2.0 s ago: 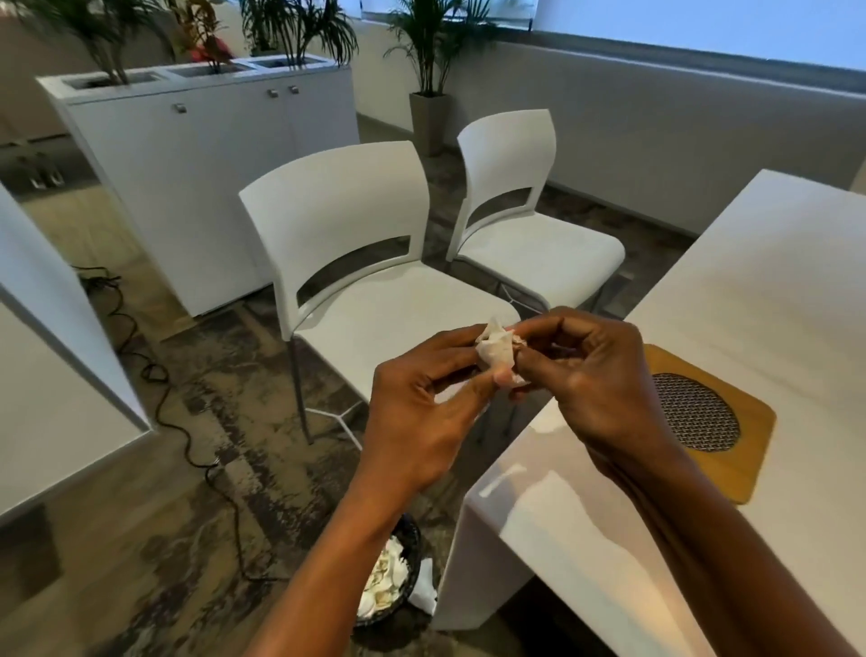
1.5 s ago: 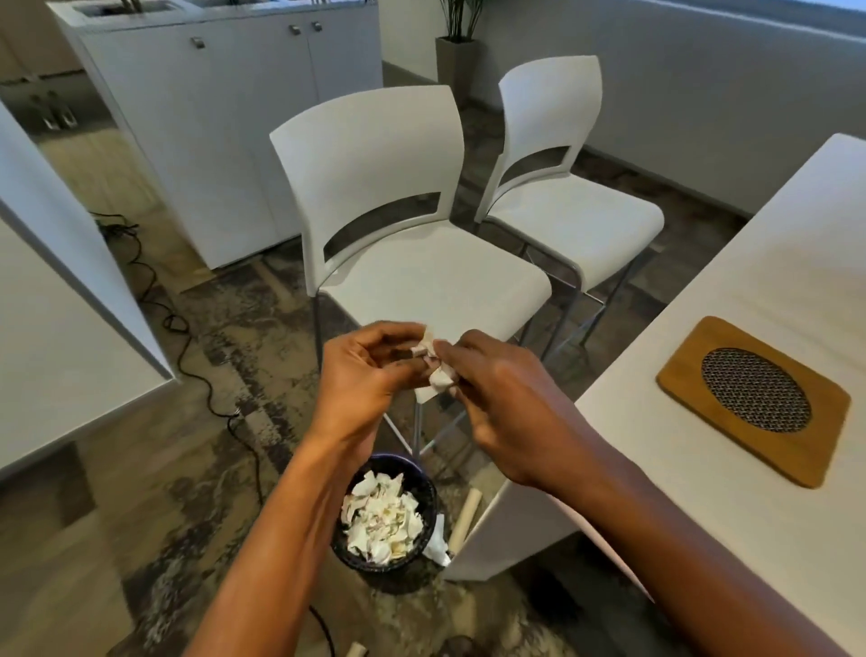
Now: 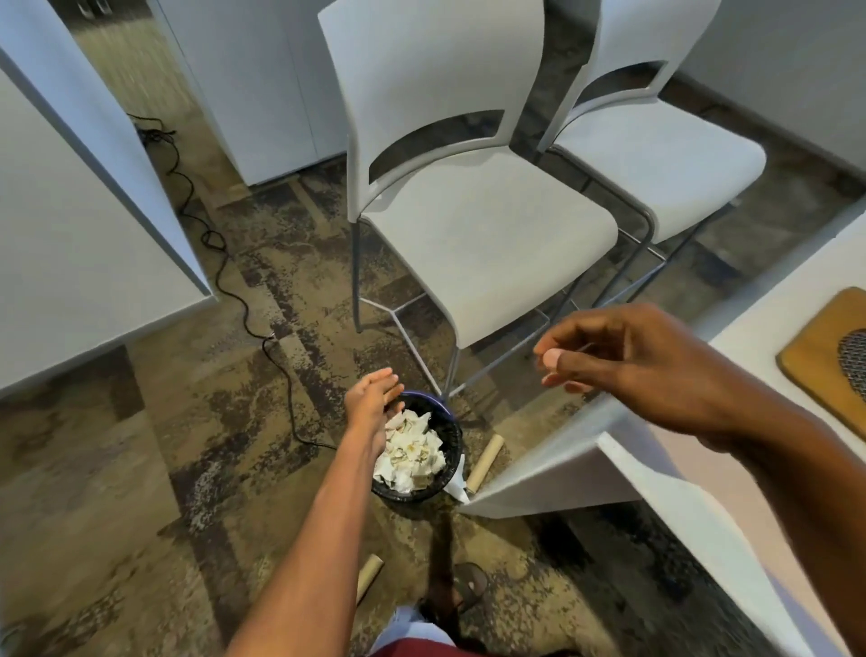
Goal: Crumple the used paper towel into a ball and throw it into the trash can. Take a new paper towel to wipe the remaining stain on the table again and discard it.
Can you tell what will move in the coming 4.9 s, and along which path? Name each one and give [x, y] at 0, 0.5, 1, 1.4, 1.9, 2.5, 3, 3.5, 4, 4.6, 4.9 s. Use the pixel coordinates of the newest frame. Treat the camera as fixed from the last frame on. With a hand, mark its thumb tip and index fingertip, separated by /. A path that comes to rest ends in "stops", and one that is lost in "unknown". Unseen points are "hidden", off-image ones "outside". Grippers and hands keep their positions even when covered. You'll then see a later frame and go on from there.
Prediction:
left hand: [397, 382]/[395, 374] [770, 258]/[792, 225] outside outside outside outside outside outside outside outside outside
right hand: [545, 360]/[531, 357] outside outside outside outside outside outside outside outside outside outside

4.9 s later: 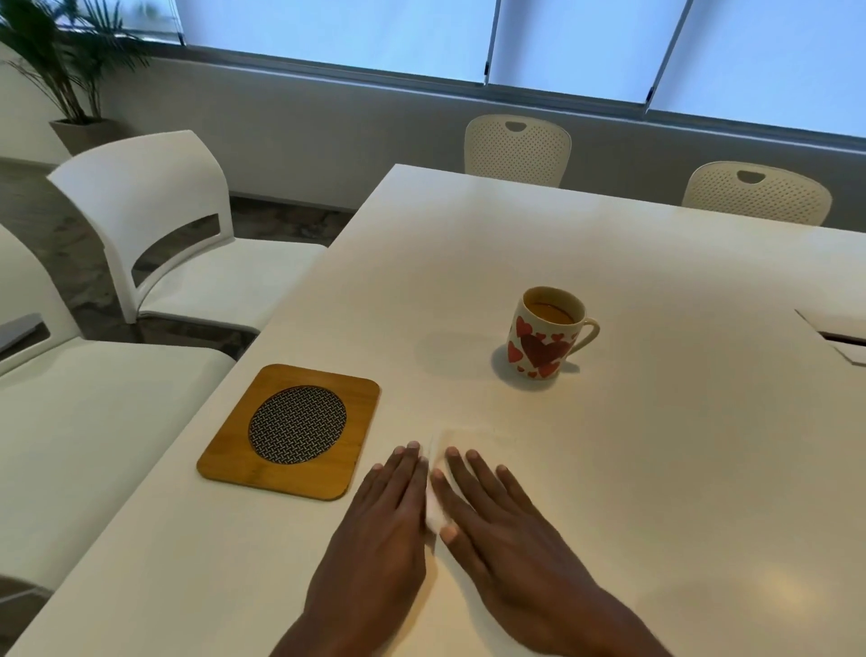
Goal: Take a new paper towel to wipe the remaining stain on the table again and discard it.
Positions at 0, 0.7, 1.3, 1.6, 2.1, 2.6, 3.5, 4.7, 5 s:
white paper towel sheet: [463, 477] [482, 450] [506, 418] [473, 482] [476, 428] [575, 453] [493, 481] [35, 551] outside
left hand: [420, 501]/[419, 434] [435, 496]/[431, 435] [433, 485]/[429, 429] [427, 474]/[430, 420] [430, 468]/[435, 416] [429, 469]/[434, 420] [466, 446]/[477, 448] [37, 536]/[21, 507] outside
right hand: [440, 527]/[428, 463] [470, 484]/[457, 432] [497, 440]/[489, 395] [472, 525]/[442, 471] [486, 455]/[464, 400] [583, 469]/[560, 423] [511, 463]/[490, 431] [79, 544]/[40, 503] outside

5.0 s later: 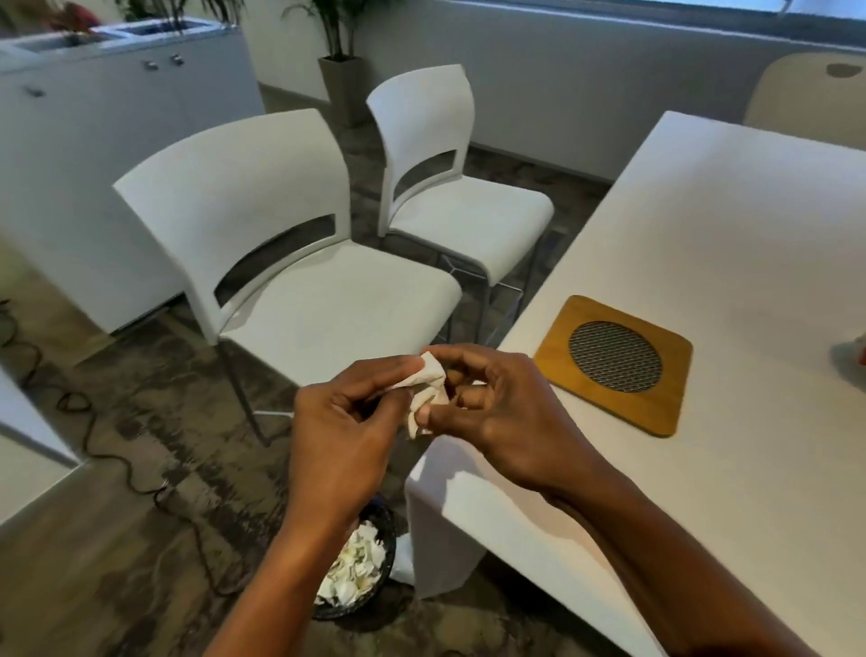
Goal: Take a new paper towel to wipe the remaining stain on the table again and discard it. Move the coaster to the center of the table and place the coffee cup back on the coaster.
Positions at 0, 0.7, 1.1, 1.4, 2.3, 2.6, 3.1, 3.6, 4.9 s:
white paper towel sheet: [425, 390] [274, 462] [294, 519] [310, 519] hidden hidden hidden hidden hidden
square wooden coaster with mesh center: [614, 359] [614, 359] [614, 359] [614, 359] [614, 358] [620, 357] [751, 423] [814, 453] [814, 456]
left hand: [410, 387]/[425, 358] [271, 460]/[275, 446] [297, 528]/[296, 522] [311, 530]/[304, 517] [572, 319]/[557, 314] [575, 326]/[565, 327] [702, 376]/[687, 368] [772, 411]/[755, 410] [760, 394]/[747, 377]
right hand: [419, 413]/[410, 363] [293, 481]/[263, 475] [361, 421]/[333, 409] [505, 371]/[479, 364] [679, 360]/[702, 370] [679, 361]/[703, 365] [850, 439]/[839, 457] outside outside

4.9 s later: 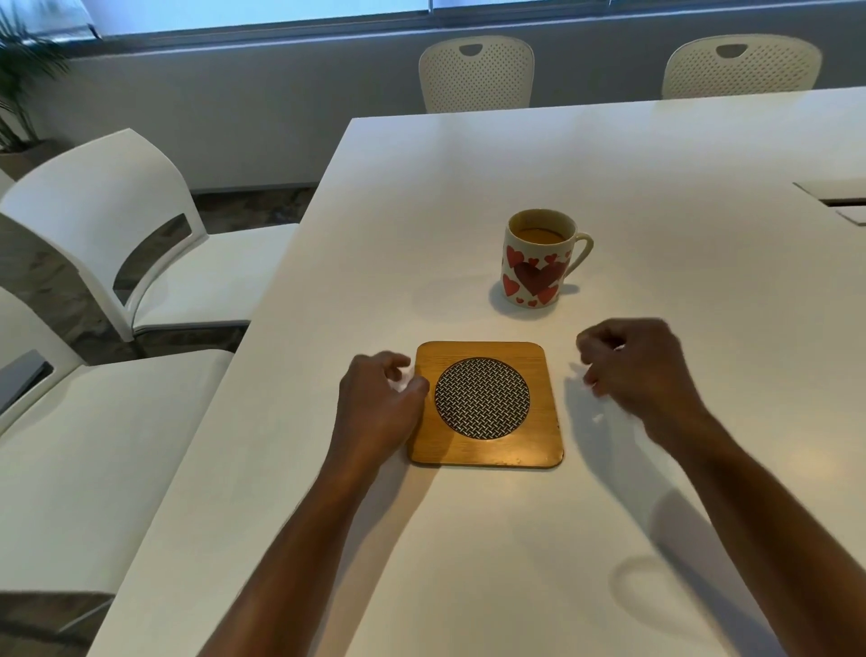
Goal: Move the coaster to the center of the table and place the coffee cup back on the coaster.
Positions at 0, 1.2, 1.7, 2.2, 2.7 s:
white coffee mug with red hearts: [537, 259] [537, 257] [514, 253] [487, 307] [484, 358]
left hand: [422, 375]/[415, 361] [545, 271]/[524, 229] [518, 267]/[502, 216] [494, 329]/[483, 258] [489, 381]/[477, 308]
right hand: [580, 340]/[574, 341] [582, 240]/[576, 242] [565, 235]/[557, 233] [550, 293]/[540, 285] [548, 348]/[536, 338]

